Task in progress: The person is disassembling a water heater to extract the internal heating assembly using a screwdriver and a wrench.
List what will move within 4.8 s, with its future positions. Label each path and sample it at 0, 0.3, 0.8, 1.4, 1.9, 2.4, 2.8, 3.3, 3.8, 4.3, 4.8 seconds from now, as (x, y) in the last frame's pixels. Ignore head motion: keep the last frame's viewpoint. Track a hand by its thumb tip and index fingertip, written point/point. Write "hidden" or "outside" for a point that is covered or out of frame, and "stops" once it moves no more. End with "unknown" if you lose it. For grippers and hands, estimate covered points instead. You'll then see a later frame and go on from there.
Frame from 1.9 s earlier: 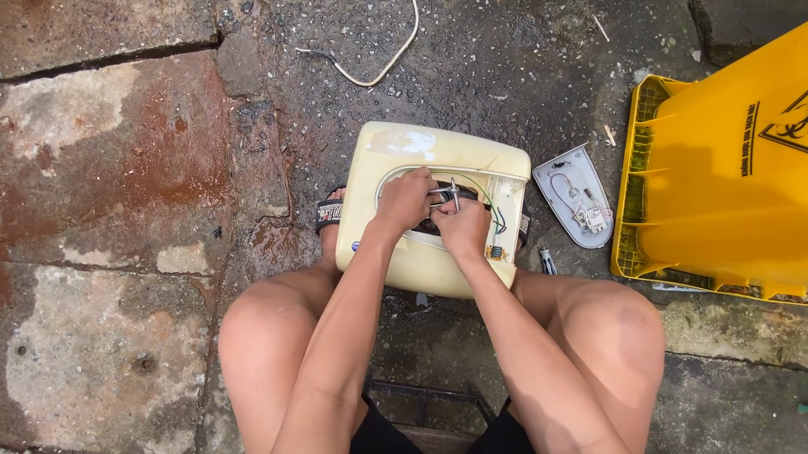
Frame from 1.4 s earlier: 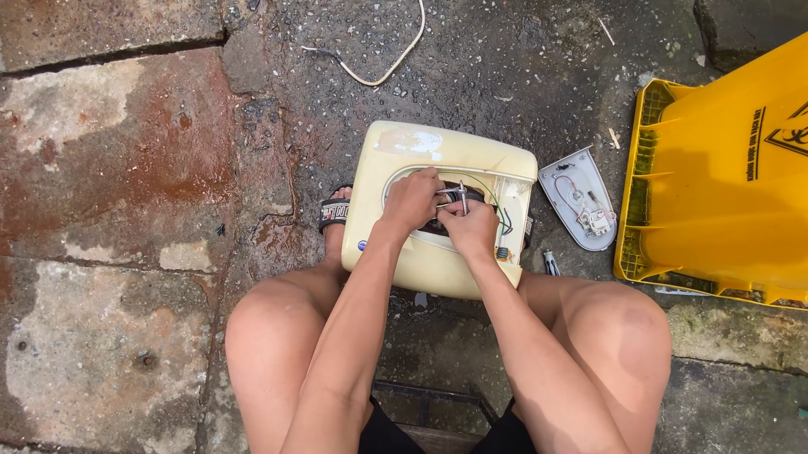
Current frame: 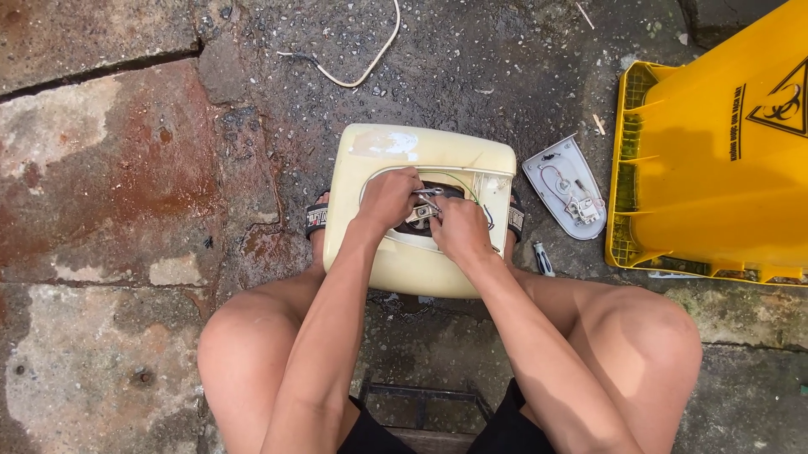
silver wrench: (428, 192) (425, 192) (425, 204) (426, 209) (425, 210) (427, 204) (427, 201) (428, 202) (426, 200) (426, 188) (578, 186)
thin metal screwdriver shaft: (431, 203) (469, 207) (591, 174) (569, 150) (574, 145) (566, 197) (582, 248) (533, 221) (466, 183) (432, 197) (622, 197)
metal clamp bracket: (422, 213) (451, 218) (566, 192) (551, 166) stops
metal heating element with oval flange: (418, 221) (423, 213) (444, 181) (448, 177) (448, 180) (446, 181) (435, 196) (443, 207) (441, 212) (435, 210) (445, 209)
left hand: (415, 196)/(414, 199) (419, 198)/(418, 200) (412, 199)/(419, 195) (404, 207)/(421, 194) (402, 213)/(421, 195) (417, 202)/(420, 200) (414, 200)/(418, 202) (414, 203)/(418, 201) (411, 201)/(418, 199) (413, 198)/(414, 201) (420, 196)/(416, 199)
right hand: (435, 219)/(434, 205) (474, 224)/(468, 206) (583, 197)/(581, 187) (579, 169)/(567, 167) (568, 162)/(572, 151) (552, 206)/(551, 205) (561, 258)/(560, 253) (574, 274)/(570, 275) (456, 191)/(457, 182) (436, 211)/(440, 203) (595, 210)/(584, 213)

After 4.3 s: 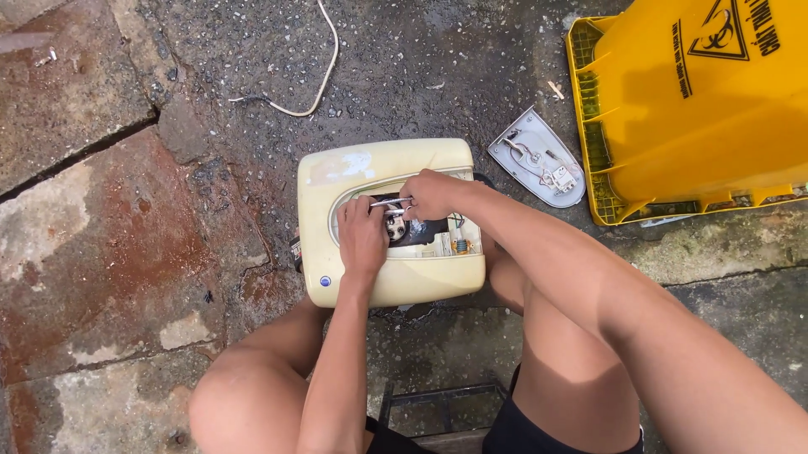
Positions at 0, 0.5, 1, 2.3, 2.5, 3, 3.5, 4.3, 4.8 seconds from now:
silver wrench: (389, 203) (525, 169) (554, 237) (541, 213) stops
thin metal screwdriver shaft: (396, 211) (569, 170) (564, 270) (557, 221) stops
black rubber gasket ring: (394, 224) (394, 224) (394, 224) (394, 224) (394, 224) (394, 224) (388, 211) (397, 208) (397, 213)
right hand: (405, 221)/(409, 213) (554, 186)/(545, 190) (558, 256)/(550, 252) (681, 160)/(689, 148) (445, 203)/(438, 193) (398, 227)/(405, 225) stops

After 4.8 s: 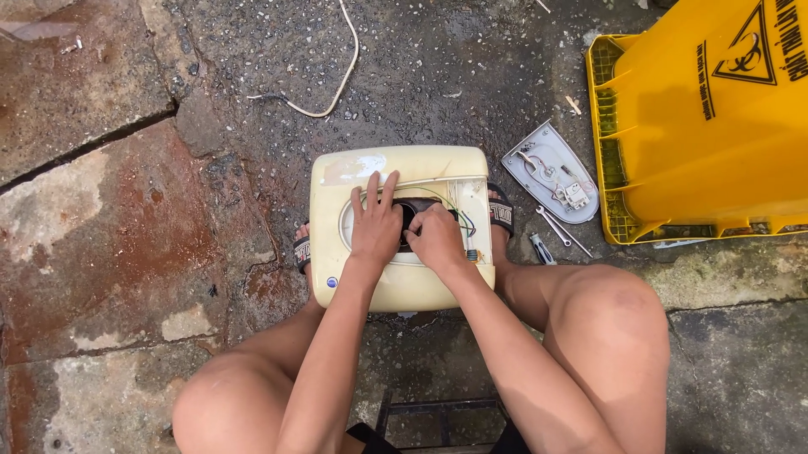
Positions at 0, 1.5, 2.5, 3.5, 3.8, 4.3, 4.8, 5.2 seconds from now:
black rubber gasket ring: (408, 217) (402, 230) (402, 233) (399, 232) (397, 226) (399, 226) (403, 224) (404, 220)
left hand: (395, 227)/(395, 217) (387, 214)/(396, 213) (398, 223)/(396, 213) (396, 218)/(387, 214) (386, 215)/(374, 210) (377, 222)/(374, 218) (396, 218)/(386, 224) (385, 216)/(382, 223)
right hand: (411, 234)/(412, 232) (414, 230)/(404, 216) (409, 233)/(404, 225) (407, 232)/(407, 230) (407, 237)/(409, 236) (410, 237)/(405, 232) (408, 240)/(420, 217) (403, 237)/(417, 212)

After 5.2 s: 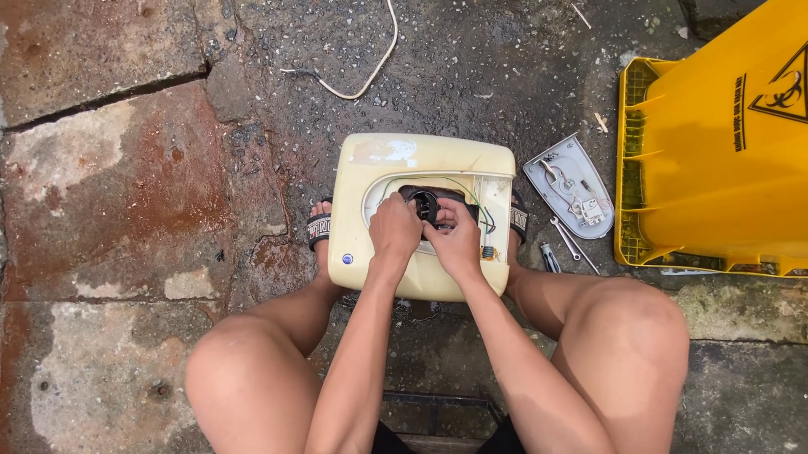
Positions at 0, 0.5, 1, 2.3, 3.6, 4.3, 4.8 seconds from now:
metal heating element with oval flange: (419, 208) (413, 206) (439, 190) (435, 180) (462, 174) (466, 126) (374, 200)
black rubber gasket ring: (428, 208) (435, 211) (509, 157) (513, 118) (540, 140) (550, 138) (483, 151)
left hand: (409, 202)/(403, 209) (391, 192)/(396, 200) (417, 172)/(412, 155) (443, 136)/(446, 141) (484, 139)/(479, 147) (475, 81)/(454, 97) (362, 162)/(369, 176)
right hand: (424, 225)/(440, 203) (438, 217)/(448, 197) (507, 180)/(512, 141) (505, 131)/(516, 95) (534, 151)/(539, 120) (542, 145)/(530, 124) (487, 166)/(482, 124)

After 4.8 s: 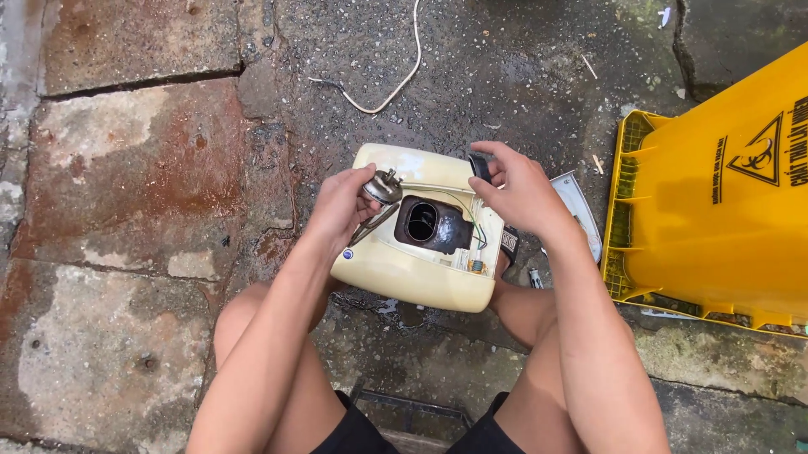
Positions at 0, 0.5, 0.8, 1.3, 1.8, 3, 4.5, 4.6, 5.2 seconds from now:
metal heating element with oval flange: (379, 202) (386, 212) (383, 214) (394, 204) (391, 214) (386, 216) (412, 234) (417, 218) (427, 147)
black rubber gasket ring: (480, 170) (442, 189) (421, 225) (409, 236) (409, 237) (413, 216) (407, 189) (404, 176) (435, 186)
left hand: (374, 166)/(378, 180) (368, 260)/(375, 251) (374, 264)/(363, 252) (416, 278)/(410, 240) (421, 302)/(409, 245) (435, 240)/(443, 218) (409, 184)/(427, 179) (410, 166)/(422, 158) (432, 212)/(434, 207)
right hand: (481, 183)/(482, 147) (450, 213)/(446, 186) (422, 249)/(418, 237) (423, 256)/(419, 245) (440, 291)/(482, 269) (443, 287)/(487, 265) stops

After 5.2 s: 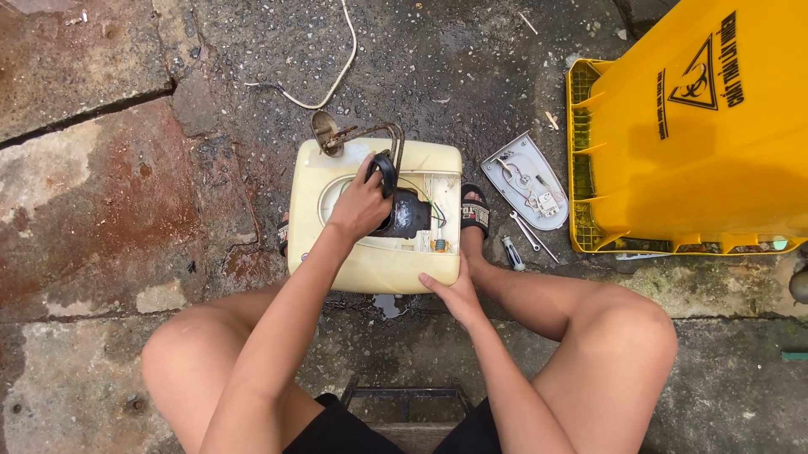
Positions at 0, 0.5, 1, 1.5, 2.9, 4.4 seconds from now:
cream water heater: (375, 216) (377, 218) (376, 217) (368, 209) (363, 190) (360, 114)
metal heating element with oval flange: (366, 134) (361, 168) (346, 199) (335, 186) (330, 166) (318, 7)
black rubber gasket ring: (383, 173) (370, 207) (369, 239) (360, 225) (350, 201) (339, 23)
left hand: (385, 200)/(387, 194) (405, 240)/(402, 219) (398, 304)/(410, 237) (392, 291)/(395, 231) (380, 268)/(382, 213) (399, 35)/(373, 49)
right hand: (410, 273)/(455, 243) (413, 272)/(455, 244) (409, 295)/(461, 245) (424, 266)/(458, 233) (422, 218)/(440, 198) (429, 200)/(422, 206)

